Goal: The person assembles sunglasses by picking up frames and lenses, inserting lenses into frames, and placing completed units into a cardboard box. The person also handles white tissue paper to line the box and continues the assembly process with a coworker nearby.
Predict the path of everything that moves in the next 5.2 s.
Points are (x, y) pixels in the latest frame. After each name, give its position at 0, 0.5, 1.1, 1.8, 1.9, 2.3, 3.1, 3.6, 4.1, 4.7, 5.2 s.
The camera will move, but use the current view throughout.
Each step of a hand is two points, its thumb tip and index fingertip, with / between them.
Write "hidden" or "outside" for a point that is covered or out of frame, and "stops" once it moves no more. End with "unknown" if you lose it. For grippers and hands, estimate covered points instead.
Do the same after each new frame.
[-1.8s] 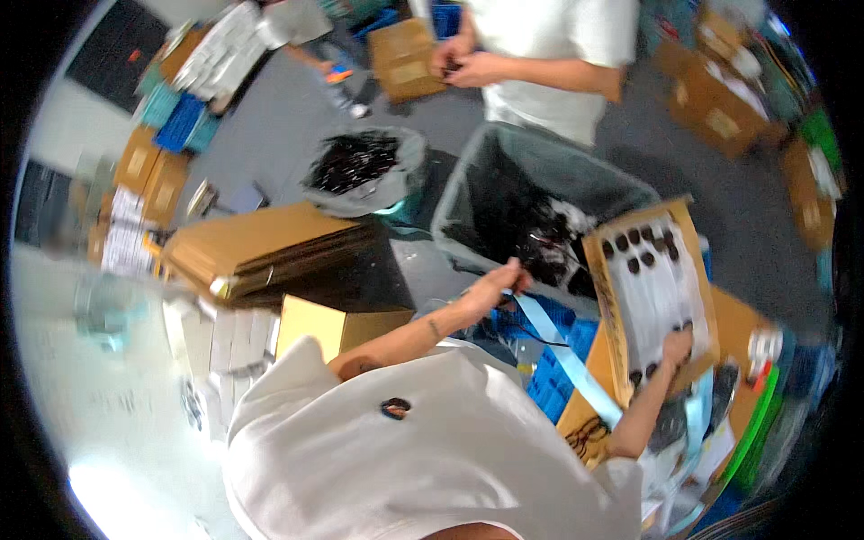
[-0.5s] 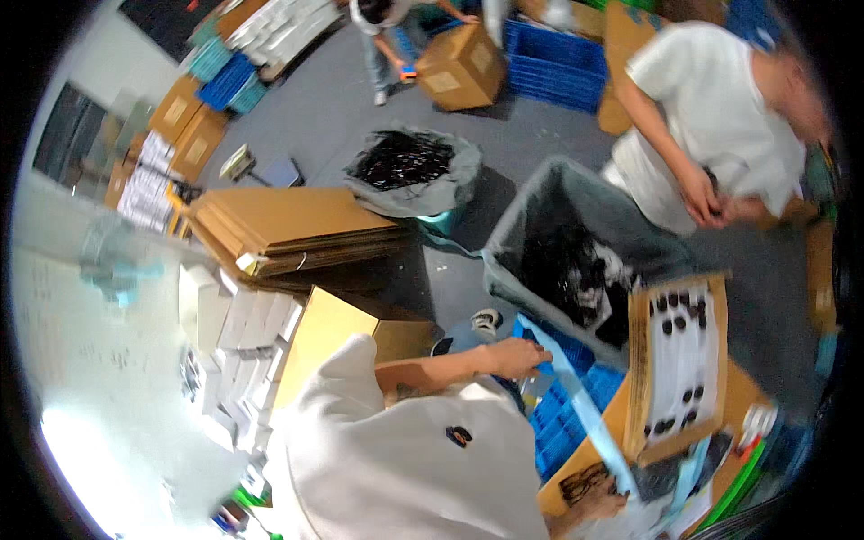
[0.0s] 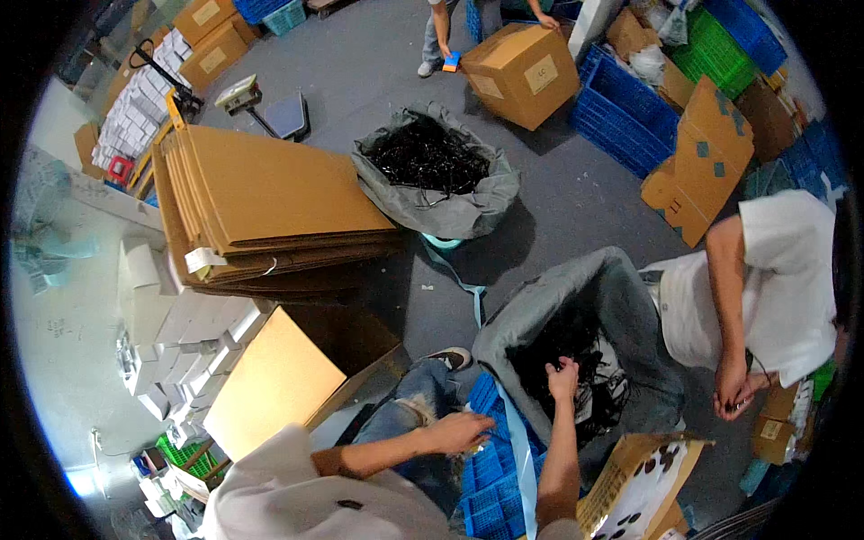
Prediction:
dark sunglasses frame: hidden hidden (573, 383) (520, 470) (552, 485) (556, 521) (605, 525) (584, 504) (595, 539) (604, 504) (575, 459)
dark tinted lens: hidden hidden hidden hidden hidden hidden outside (611, 514) stops
dark tinted lens: hidden hidden hidden hidden hidden hidden hidden hidden hidden (595, 532) (627, 510)
left hand: (484, 438)/(490, 428) (455, 413)/(458, 405) (535, 379)/(534, 384) (555, 487)/(535, 482) (593, 473)/(561, 493) (557, 527)/(557, 527) (600, 528)/(589, 533) (587, 502)/(570, 508) outside/(604, 536) (619, 496)/(609, 504) (584, 458)/(577, 467)
right hand: (548, 369)/(563, 359) (545, 372)/(554, 361) (577, 392)/(581, 392) (557, 483)/(567, 455) (570, 497)/(578, 482) (538, 514)/(546, 505) outside (611, 520)/(609, 518) outside/(582, 534) (588, 525)/(598, 520) (625, 499)/(626, 495)

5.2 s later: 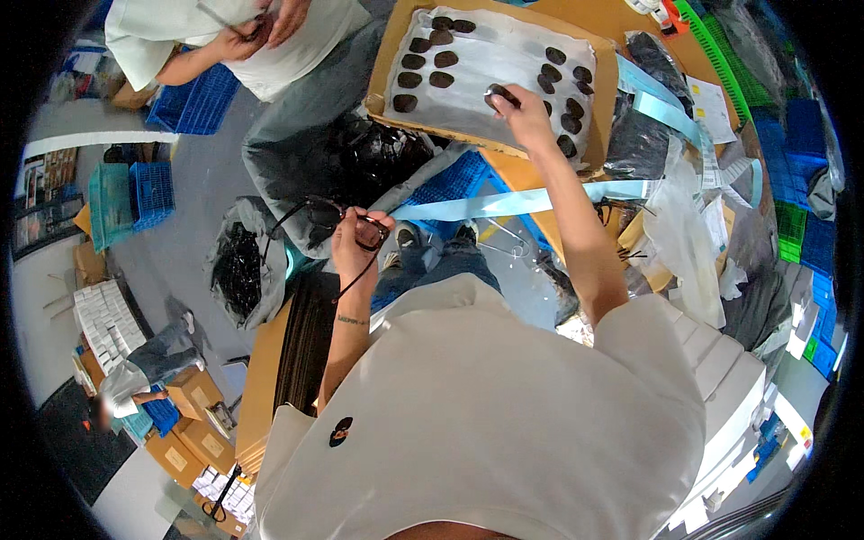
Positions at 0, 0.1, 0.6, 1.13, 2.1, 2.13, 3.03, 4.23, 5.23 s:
dark sunglasses frame: (346, 223) (349, 226) (367, 219) (577, 245) hidden hidden hidden hidden hidden
dark sunglasses frame: hidden hidden hidden hidden hidden hidden (345, 199) (381, 169) (481, 195)
dark tinted lens: (502, 96) (478, 93) (436, 94) stops
dark tinted lens: hidden hidden hidden hidden hidden hidden hidden (556, 128) (536, 132)
left hand: (348, 211)/(363, 214) (354, 215)/(369, 220) (375, 214)/(390, 219) (550, 299)/(569, 253) (386, 182)/(387, 177) (386, 182)/(387, 177) (337, 202)/(340, 203) (374, 174)/(381, 163) (442, 201)/(450, 165)
right hand: (486, 100)/(488, 95) (472, 94)/(478, 86) (458, 100)/(466, 94) (564, 242)/(566, 232) (527, 272)/(528, 264) (515, 277)/(514, 269) (392, 226)/(393, 180) (543, 130)/(543, 111) (484, 215)/(474, 202)

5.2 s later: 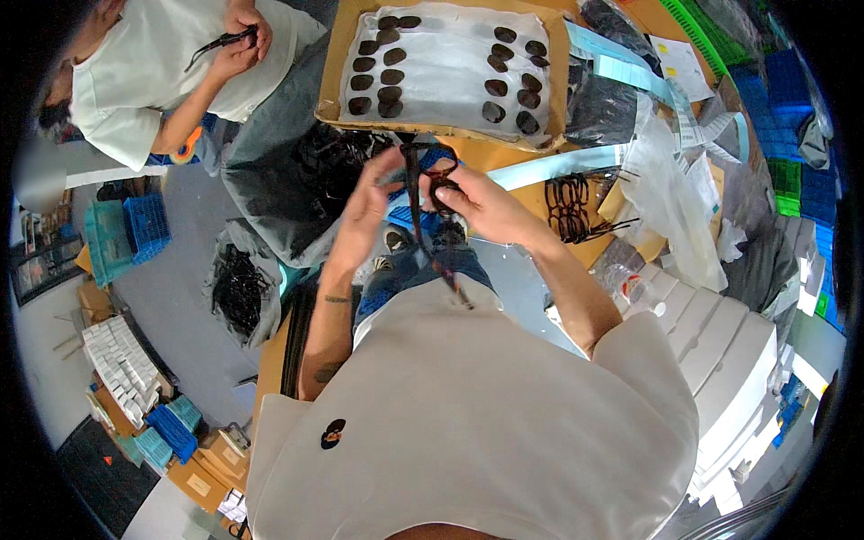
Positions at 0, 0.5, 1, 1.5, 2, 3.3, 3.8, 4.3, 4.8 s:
dark sunglasses frame: (429, 178) (387, 164) (365, 208) (369, 210) (366, 219) (447, 227) (633, 227) (598, 201) hidden
dark tinted lens: hidden (441, 166) (506, 110) (423, 103) (420, 90) stops
left hand: (385, 188)/(396, 154) (405, 167)/(406, 152) (360, 205)/(368, 197) (363, 206)/(373, 203) (358, 217)/(369, 216) (454, 232)/(452, 217) (496, 255)/(509, 223) (308, 202)/(306, 197) (342, 188)/(346, 170)
right hand: (437, 198)/(426, 187) (431, 175)/(437, 149) (499, 122)/(501, 116) (426, 104)/(427, 98) (507, 115)/(507, 107) (481, 215)/(489, 177) (610, 232)/(622, 232) (606, 202)/(622, 199) (506, 264)/(511, 259)

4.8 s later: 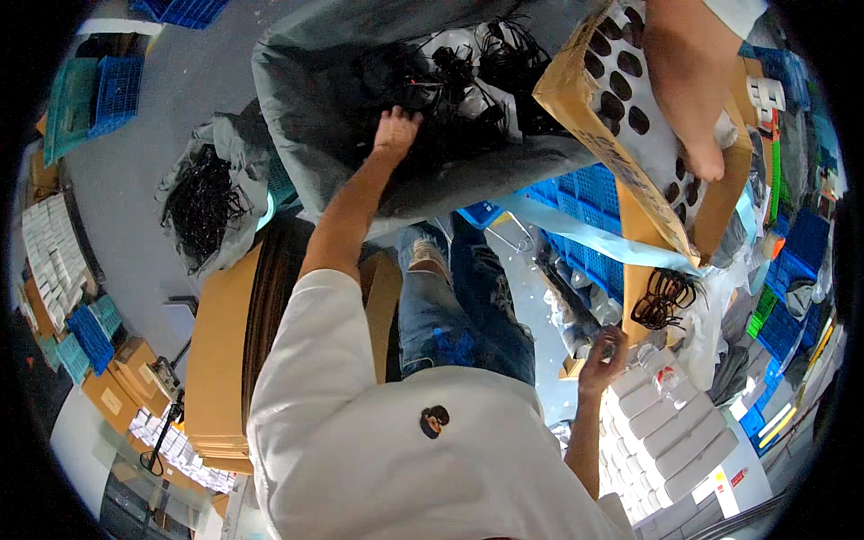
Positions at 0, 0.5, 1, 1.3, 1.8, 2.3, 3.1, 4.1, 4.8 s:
dark sunglasses frame: hidden (354, 132) (577, 314) (655, 323) (639, 293) (653, 283) (539, 297) (649, 289) (557, 276)
dark tinted lens: hidden hidden hidden hidden hidden (664, 301) (633, 149) stops
left hand: (402, 134)/(414, 113) (356, 144)/(350, 118) (563, 318)/(560, 292) (656, 341)/(671, 292) (645, 310)/(650, 291) (657, 277)/(661, 274) (541, 293)/(544, 295) (657, 301)/(660, 283) (553, 266)/(562, 275)
right hand: (603, 334)/(607, 329) (589, 308)/(598, 296) (595, 339)/(608, 326) (637, 334)/(627, 323) (629, 297)/(632, 278) (655, 315)/(657, 287) (622, 142)/(625, 130) (644, 295)/(645, 282) (665, 191)/(675, 195)

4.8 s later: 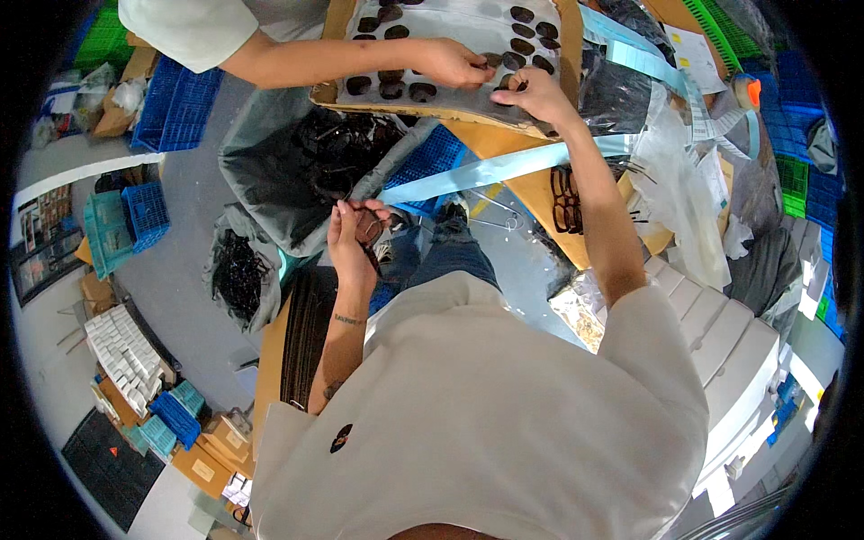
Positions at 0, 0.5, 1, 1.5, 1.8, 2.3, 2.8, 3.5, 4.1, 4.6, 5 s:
dark sunglasses frame: (354, 209) (351, 223) (358, 222) (369, 213) (380, 210) (524, 237) (586, 206) hidden hidden hidden hidden
dark sunglasses frame: hidden hidden hidden hidden hidden hidden hidden hidden (303, 158) (398, 151) (433, 169)
dark tinted lens: (514, 84) (506, 93) (495, 88) (492, 95) (504, 97) stops
left hand: (342, 203)/(361, 207) (338, 216)/(355, 220) (345, 218)/(364, 223) (361, 209)/(379, 215) (374, 208)/(393, 216) (516, 262)/(528, 247) (374, 179)/(376, 172) (344, 188)/(341, 179) (302, 164)/(309, 165) (302, 175)/(326, 146) (433, 186)/(432, 163)
right hand: (503, 98)/(518, 94) (502, 104)/(500, 95) (496, 96)/(486, 86) (484, 99)/(480, 93) (492, 77)/(491, 70) (529, 258)/(538, 221) (594, 200)/(604, 198) (489, 259)/(491, 248) (378, 195)/(374, 149) (394, 174)/(391, 167) (440, 189)/(426, 175)

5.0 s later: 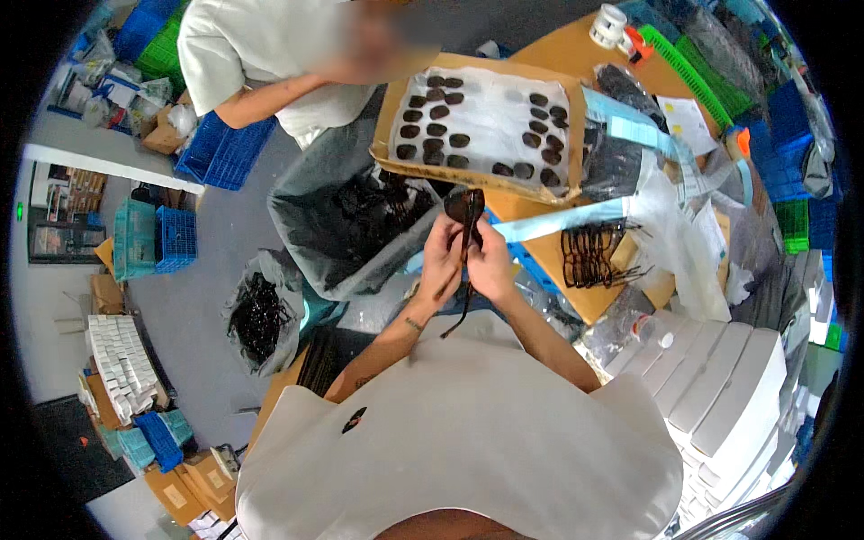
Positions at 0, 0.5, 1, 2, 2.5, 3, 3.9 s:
dark sunglasses frame: (466, 220) (421, 195) (403, 245) (495, 211) (366, 197) (439, 228) (623, 264)
dark tinted lens: hidden (511, 196) (465, 127) stops
left hand: (466, 232)/(466, 215) (419, 192)/(430, 185) (400, 244)/(407, 240) (502, 214)/(505, 202) (356, 191)/(373, 194) (441, 242)/(431, 231) (361, 242)/(354, 235)
right hand: (470, 238)/(460, 225) (512, 203)/(511, 188) (467, 125)/(468, 123) (501, 222)/(498, 200) (511, 106)/(510, 105) (465, 227)/(461, 180) (643, 253)/(650, 246)

